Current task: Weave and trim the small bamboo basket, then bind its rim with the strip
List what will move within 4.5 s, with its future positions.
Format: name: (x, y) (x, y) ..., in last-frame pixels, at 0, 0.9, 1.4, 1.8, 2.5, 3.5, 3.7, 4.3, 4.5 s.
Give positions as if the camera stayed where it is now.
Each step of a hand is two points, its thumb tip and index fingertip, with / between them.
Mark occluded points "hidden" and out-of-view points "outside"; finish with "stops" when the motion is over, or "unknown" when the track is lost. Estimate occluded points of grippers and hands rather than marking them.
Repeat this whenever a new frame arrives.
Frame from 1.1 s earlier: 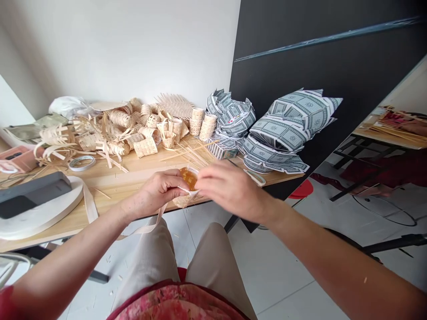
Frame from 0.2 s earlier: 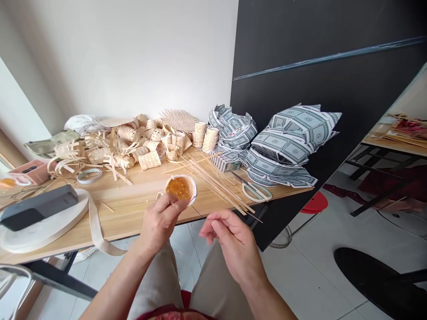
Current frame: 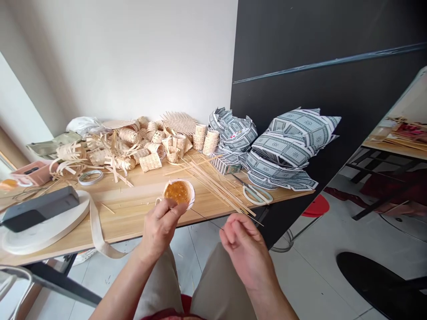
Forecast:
small woven bamboo basket: (179, 194) (191, 215) (174, 192) (178, 217) (185, 229) (182, 235) (185, 238) (175, 234) (180, 233)
needle with black thread: (217, 226) (194, 207) (160, 249) (179, 204) (182, 215) (185, 217) (188, 220) (186, 217) (195, 218)
left hand: (177, 208)/(187, 206) (170, 217)/(173, 216) (160, 197)/(163, 199) (157, 208)/(158, 206) (165, 218)/(167, 220) (163, 214)/(163, 216) (165, 214)/(165, 216) (162, 212)/(162, 213) (164, 211)/(164, 213)
right hand: (234, 220)/(230, 225) (209, 205)/(202, 203) (166, 249)/(155, 260) (198, 238)/(189, 242) (193, 202)/(193, 213) (198, 218)/(197, 219) (202, 220)/(201, 228) (199, 222)/(194, 224) (204, 212)/(203, 215)

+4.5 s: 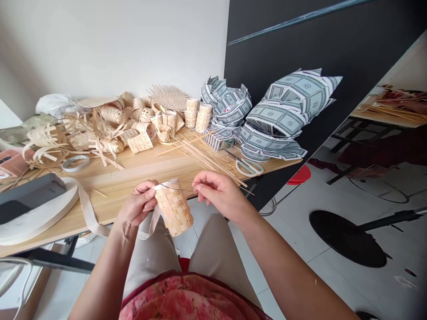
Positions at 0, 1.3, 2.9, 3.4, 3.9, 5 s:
small woven bamboo basket: (174, 208) (153, 163) (127, 174) (127, 175) (129, 194) (154, 182)
white binding strip: (100, 230) (84, 238) (86, 250) (85, 247) (54, 258) (78, 242)
needle with black thread: (189, 193) (165, 196) hidden hidden hidden (158, 185)
left hand: (156, 189)/(156, 191) (142, 171)/(145, 170) (133, 182)/(139, 176) (131, 184)/(137, 178) (115, 188)/(122, 190) (150, 187)/(152, 186)
right hand: (197, 186)/(196, 189) (174, 199)/(173, 205) unknown

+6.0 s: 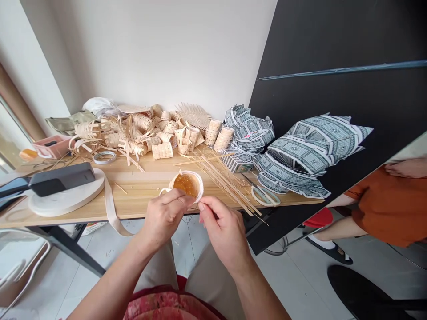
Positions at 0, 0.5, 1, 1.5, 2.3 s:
small woven bamboo basket: (187, 188) (188, 190) (194, 199) (198, 210) (195, 214)
white binding strip: (119, 228) (119, 228) (120, 229) (108, 231) (109, 227)
needle with black thread: (197, 205) (202, 201) (207, 196) (248, 183) (258, 192)
left hand: (186, 199)/(194, 201) (186, 202)/(195, 204) (200, 216)/(203, 217) (202, 207)/(203, 209) (203, 214)/(201, 213)
right hand: (205, 204)/(199, 212) (212, 201)/(204, 203) (214, 193)/(212, 205) (292, 144)/(303, 151) (284, 170)/(292, 178)

